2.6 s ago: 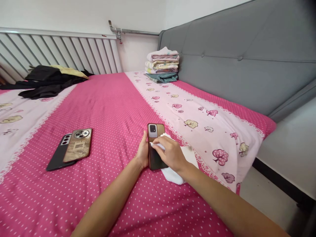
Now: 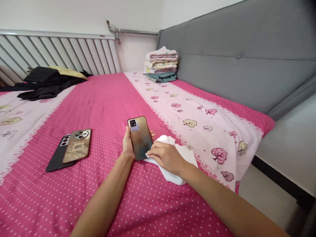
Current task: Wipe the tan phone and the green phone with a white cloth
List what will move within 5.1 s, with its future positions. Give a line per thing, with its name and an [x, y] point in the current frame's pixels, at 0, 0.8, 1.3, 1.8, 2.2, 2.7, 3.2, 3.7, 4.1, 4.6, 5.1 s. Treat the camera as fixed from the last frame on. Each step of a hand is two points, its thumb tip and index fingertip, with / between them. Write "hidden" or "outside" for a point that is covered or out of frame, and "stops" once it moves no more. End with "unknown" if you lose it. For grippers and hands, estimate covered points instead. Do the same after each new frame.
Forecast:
iridescent green-gold phone: [141, 138] [150, 144] [144, 140] [145, 139] [153, 146] [151, 145] [151, 144] [155, 147] [147, 141] [140, 138] [140, 137]
left hand: [129, 127]/[149, 128] [140, 130]/[156, 131] [132, 130]/[149, 128] [132, 128]/[150, 129] [145, 131]/[159, 136] [142, 130]/[157, 134] [139, 130]/[159, 134] [143, 132]/[163, 136] [135, 130]/[155, 132] [128, 128]/[146, 129] [128, 128]/[147, 126]
right hand: [149, 155]/[146, 157] [154, 145]/[150, 143] [155, 143]/[148, 138] [166, 134]/[158, 129] [163, 132]/[158, 126] [152, 146]/[146, 141] [146, 150]/[140, 149] [154, 143]/[145, 140] [144, 157]/[139, 156] [146, 154]/[141, 154] [150, 147]/[145, 144]

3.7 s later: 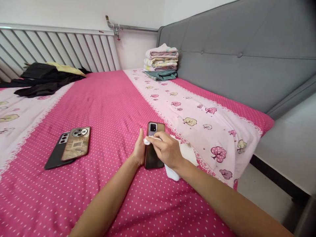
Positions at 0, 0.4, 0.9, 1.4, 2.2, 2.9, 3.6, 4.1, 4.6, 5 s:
iridescent green-gold phone: [155, 145] [146, 139] [140, 137] [139, 135] [152, 149] [157, 155] [155, 152] [154, 149] [152, 145] [150, 144]
white cloth: [179, 158] [178, 155] [178, 156] [178, 159] [175, 161] stops
left hand: [143, 130]/[163, 135] [134, 128]/[154, 130] [128, 126]/[146, 127] [127, 126]/[147, 124] [146, 130]/[163, 136] [153, 134]/[172, 144] [148, 132]/[170, 141] [145, 131]/[166, 138] [141, 129]/[160, 131] [140, 129]/[156, 132]
right hand: [153, 141]/[145, 138] [143, 155]/[138, 154] [146, 152]/[141, 153] [149, 145]/[145, 142] [168, 129]/[164, 125] [164, 131]/[158, 126] [165, 130]/[160, 125] [166, 130]/[162, 123] [162, 134]/[160, 125] [159, 137]/[157, 129]

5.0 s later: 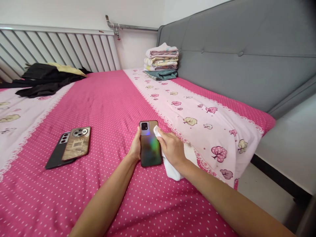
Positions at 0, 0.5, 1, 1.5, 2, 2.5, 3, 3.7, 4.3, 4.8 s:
iridescent green-gold phone: [150, 144] [144, 138] [136, 135] [137, 135] [136, 135] [136, 136] [137, 133] [147, 135] [154, 135] [156, 138]
white cloth: [175, 163] [177, 161] [178, 159] [178, 160] [179, 158] [178, 156] [178, 155] [179, 158] [173, 162] [173, 162]
left hand: [140, 129]/[156, 131] [130, 127]/[146, 128] [121, 128]/[136, 126] [121, 127]/[140, 122] [121, 129]/[138, 123] [121, 130]/[138, 124] [125, 126]/[140, 127] [142, 126]/[152, 129] [158, 148]/[161, 133] [164, 149]/[164, 132]
right hand: [159, 137]/[157, 129] [155, 142]/[151, 134] [152, 144]/[148, 136] [153, 143]/[148, 137] [151, 146]/[149, 141] [147, 152]/[145, 150] [144, 154]/[141, 154] [149, 145]/[144, 144] [158, 139]/[151, 134] [165, 133]/[158, 124]

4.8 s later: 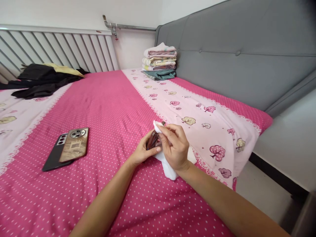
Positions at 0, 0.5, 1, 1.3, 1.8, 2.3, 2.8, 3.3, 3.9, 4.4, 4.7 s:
iridescent green-gold phone: [154, 138] [151, 138] [147, 140] stops
left hand: [162, 149]/[162, 132] [156, 147]/[159, 134] [150, 140]/[154, 133] [149, 139]/[151, 132] stops
right hand: [163, 133]/[155, 124] [168, 129]/[163, 121] [160, 134]/[155, 130] [157, 136]/[154, 132] stops

